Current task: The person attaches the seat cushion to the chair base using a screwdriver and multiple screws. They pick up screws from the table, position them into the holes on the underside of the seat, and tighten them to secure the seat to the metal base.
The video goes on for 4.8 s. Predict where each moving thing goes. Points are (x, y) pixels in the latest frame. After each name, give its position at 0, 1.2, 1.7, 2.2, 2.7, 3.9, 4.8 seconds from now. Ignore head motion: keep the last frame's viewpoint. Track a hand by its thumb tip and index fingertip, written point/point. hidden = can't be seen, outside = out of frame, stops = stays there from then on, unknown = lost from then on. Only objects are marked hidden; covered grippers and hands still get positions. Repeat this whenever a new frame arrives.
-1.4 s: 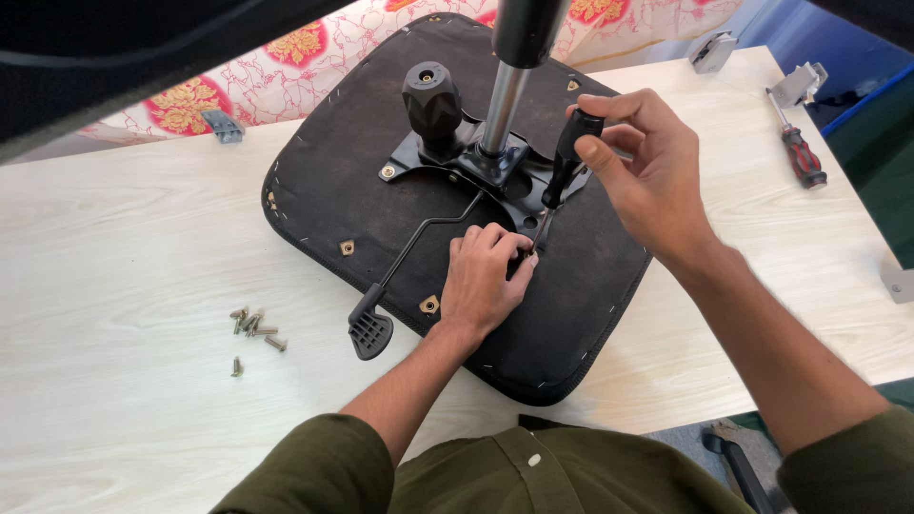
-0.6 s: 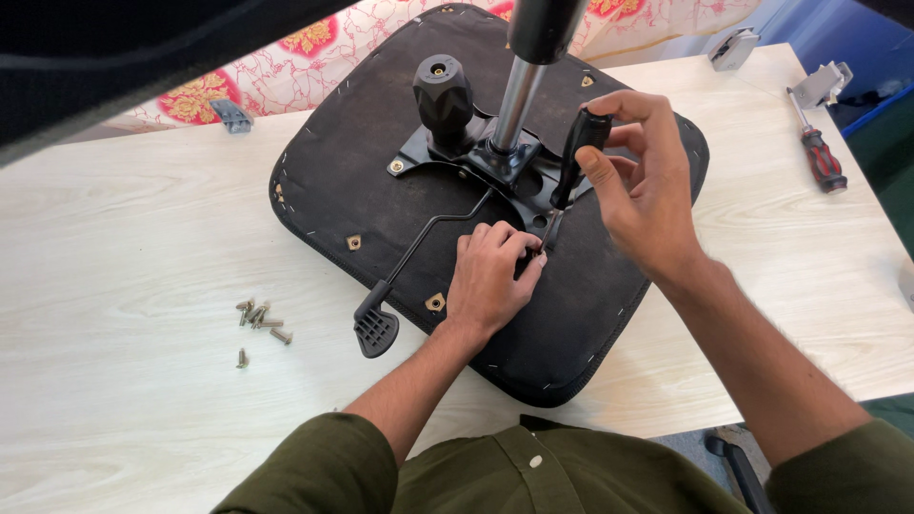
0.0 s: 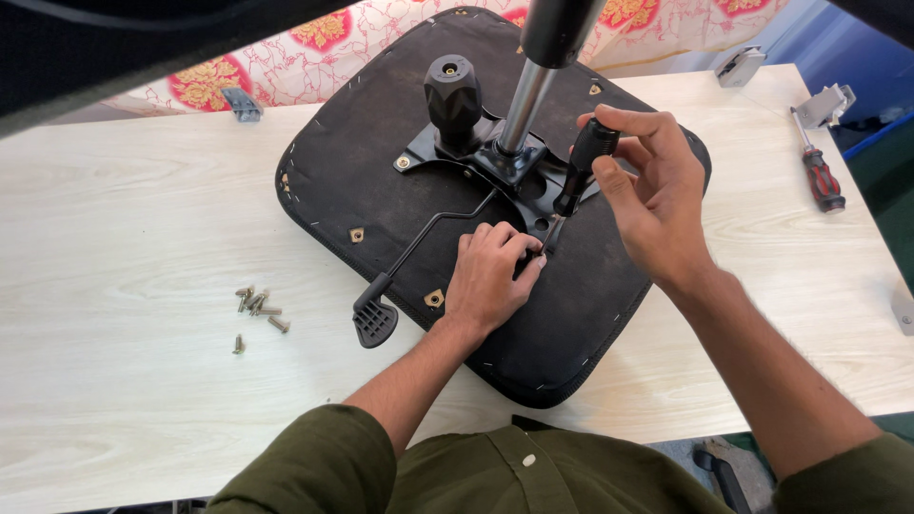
black-handled screwdriver: (577, 178) (586, 182) (581, 181) (578, 181) (577, 182) (592, 194) (603, 186)
right hand: (596, 163)/(602, 121) (581, 165)/(622, 134) (596, 162)/(614, 128) (573, 170)/(600, 123) (569, 163)/(593, 124) (602, 174)/(627, 137) (617, 183)/(641, 126)

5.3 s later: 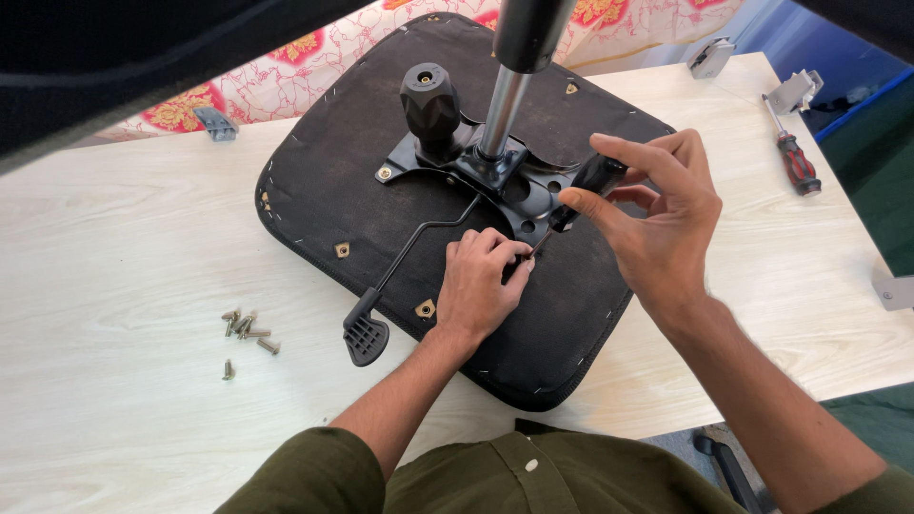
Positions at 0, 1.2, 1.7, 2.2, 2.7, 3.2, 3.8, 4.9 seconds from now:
black-handled screwdriver: (577, 201) (564, 198) (560, 195) (572, 201) (547, 190) (556, 194) (608, 213) (653, 289)
left hand: (529, 264)/(526, 255) (530, 265)/(526, 255) (528, 264)/(525, 255) (529, 264)/(527, 254) (528, 264)/(523, 256) (528, 265)/(524, 254) (529, 266)/(528, 256) (525, 285)/(523, 278)
right hand: (563, 196)/(590, 143) (555, 193)/(582, 150) (577, 189)/(578, 144) (563, 197)/(593, 146) (544, 176)/(550, 125) (554, 186)/(567, 141) (612, 183)/(679, 156) (629, 234)/(636, 243)

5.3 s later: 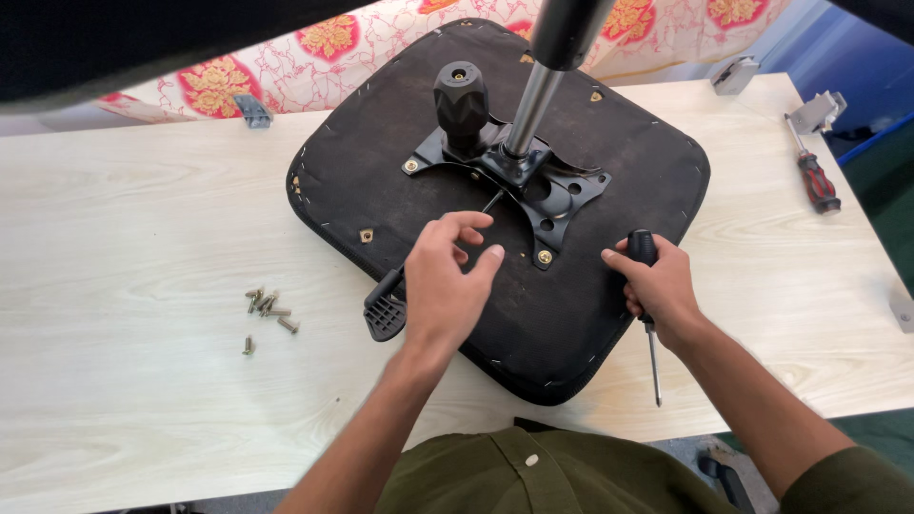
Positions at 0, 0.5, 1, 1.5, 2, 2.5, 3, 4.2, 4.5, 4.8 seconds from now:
black-handled screwdriver: (646, 297) (636, 284) (628, 288) (626, 288) (627, 288) (625, 288) (621, 287) (623, 286) (629, 297) (634, 302)
brass screw: hidden hidden hidden hidden (229, 299) (231, 302) hidden (332, 267) (386, 242) (511, 241)
left hand: (497, 251)/(488, 223) (288, 289)/(271, 271) (278, 300)/(271, 296) (273, 295)/(269, 294) (219, 314)/(238, 295) (254, 291)/(251, 299) (267, 300)/(266, 297) (345, 266)/(336, 270) (391, 246)/(383, 248) (512, 245)/(507, 241)
right hand: (607, 256)/(619, 256) (595, 258)/(604, 256) (587, 261)/(597, 265) (585, 260)/(595, 262) (585, 263)/(595, 265) (583, 265)/(593, 265) (581, 263)/(592, 265) (581, 260)/(590, 266) (580, 270)/(585, 263) (578, 251)/(581, 264)

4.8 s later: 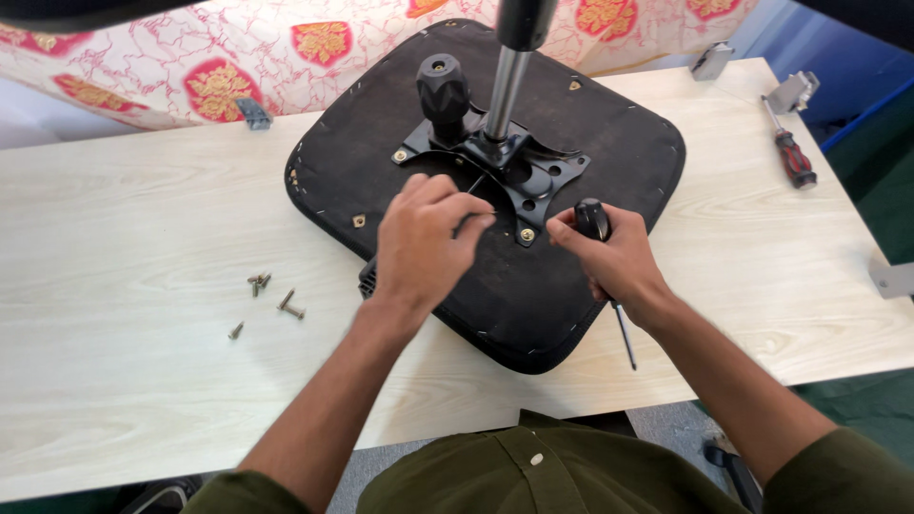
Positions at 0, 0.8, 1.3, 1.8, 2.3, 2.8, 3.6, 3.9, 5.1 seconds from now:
black-handled screwdriver: (607, 271) (713, 309) (758, 297) (759, 291) (698, 293) (685, 264) (689, 298) (659, 271) (644, 276)
black chair seat with base: (487, 186) (487, 190) (456, 183) (458, 190) (462, 199) (461, 200) (457, 203) (464, 202) (470, 197)
small metal washer: hidden (654, 259) (695, 250) (696, 244) (632, 267) (634, 235) (626, 280) (620, 277) (598, 268)
left hand: (488, 218)/(483, 214) (611, 270)/(614, 232) (602, 271)/(598, 214) (572, 297)/(579, 244) (510, 336)/(527, 285) (367, 275)/(310, 291) (365, 272)/(318, 281) (520, 246)/(501, 211) (549, 239)/(540, 216)
right hand: (552, 225)/(558, 239) (655, 256)/(664, 267) (697, 247)/(703, 258) (698, 242)/(699, 253) (633, 265)/(639, 276) (635, 234)/(650, 238) (628, 281)/(646, 288) (613, 255)/(628, 261) (599, 268)/(609, 276)

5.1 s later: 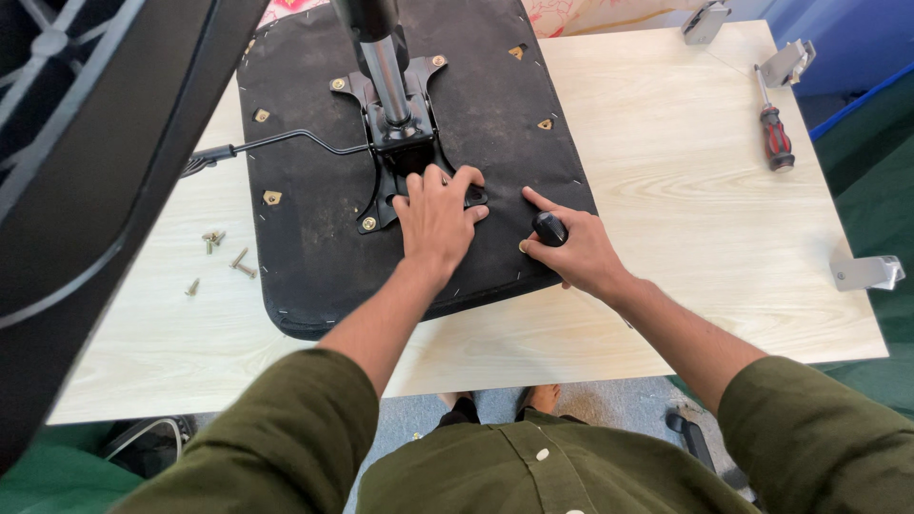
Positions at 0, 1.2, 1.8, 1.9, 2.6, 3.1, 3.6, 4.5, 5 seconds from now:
black-handled screwdriver: (574, 258) (542, 223) (548, 225) (550, 225) (549, 227) (551, 228) stops
brass screw: hidden hidden (439, 174) (448, 165) (472, 184) stops
small metal washer: (524, 247) (481, 197) (477, 193) (477, 193) (477, 193) (477, 193) hidden hidden hidden
left hand: (483, 211)/(476, 185) (476, 215)/(455, 179) (440, 179)/(451, 159) (453, 167)/(462, 150) (472, 185)/(470, 174) (476, 185)/(477, 180) (481, 192)/(484, 180) (486, 194)/(477, 185) (483, 191)/(482, 174)
right hand: (527, 246)/(538, 256) (483, 197)/(494, 206) (487, 185)/(502, 198) (493, 186)/(506, 197) (495, 191)/(501, 198) (496, 193)/(501, 199) (496, 192)/(502, 198) (501, 199)/(506, 202) (498, 200)/(503, 203)

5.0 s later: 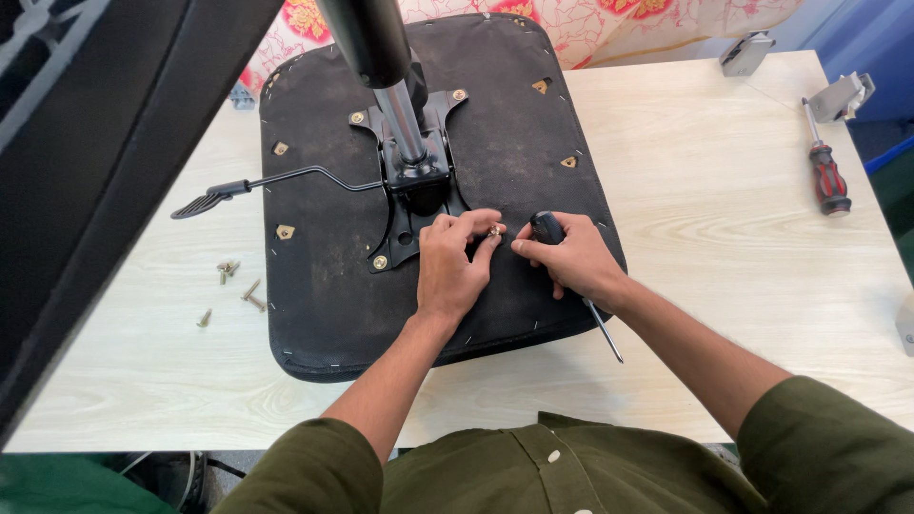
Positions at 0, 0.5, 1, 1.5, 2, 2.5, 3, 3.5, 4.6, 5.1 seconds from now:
black-handled screwdriver: (576, 278) (576, 279) (574, 281) (575, 280) (575, 281) (575, 281) (551, 253) (546, 243) (561, 227) (560, 238)
right hand: (515, 246)/(520, 248) (515, 247)/(521, 251) (514, 246)/(520, 252) (516, 246)/(522, 251) (514, 246)/(520, 251) (514, 244)/(521, 251) (492, 231)/(498, 215) (487, 235)/(496, 222) (492, 231)/(510, 227) (504, 238)/(513, 238)

